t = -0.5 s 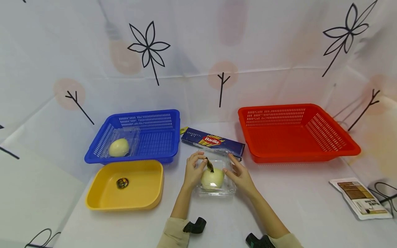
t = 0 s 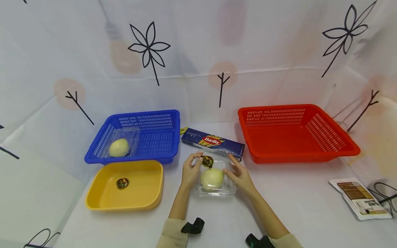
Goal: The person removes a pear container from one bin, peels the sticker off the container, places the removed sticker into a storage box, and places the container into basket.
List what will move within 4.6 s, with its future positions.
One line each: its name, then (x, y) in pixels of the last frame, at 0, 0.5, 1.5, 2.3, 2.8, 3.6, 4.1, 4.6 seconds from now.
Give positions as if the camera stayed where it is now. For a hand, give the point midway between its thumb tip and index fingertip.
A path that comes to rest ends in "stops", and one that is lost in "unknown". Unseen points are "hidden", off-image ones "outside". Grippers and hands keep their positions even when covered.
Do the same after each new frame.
round dark patterned sticker: (207, 161) (197, 166) (142, 181) stops
left hand: (208, 159) (197, 165) (142, 183) (145, 188) (145, 184) (175, 177) (202, 175) (205, 178)

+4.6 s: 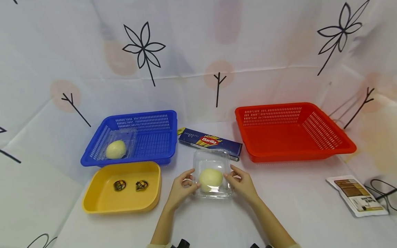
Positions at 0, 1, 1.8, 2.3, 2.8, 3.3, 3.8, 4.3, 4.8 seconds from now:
clear plastic pear container: (212, 176) (192, 154) (163, 130) (155, 128) (152, 134) (152, 136) stops
left hand: (202, 178) (179, 161) (150, 138) (143, 135) (140, 140) (139, 141) (140, 143) (142, 144) (140, 140)
right hand: (233, 170) (215, 152) (185, 131) (174, 130) (170, 135) (168, 135) (165, 140) (163, 140) (161, 137)

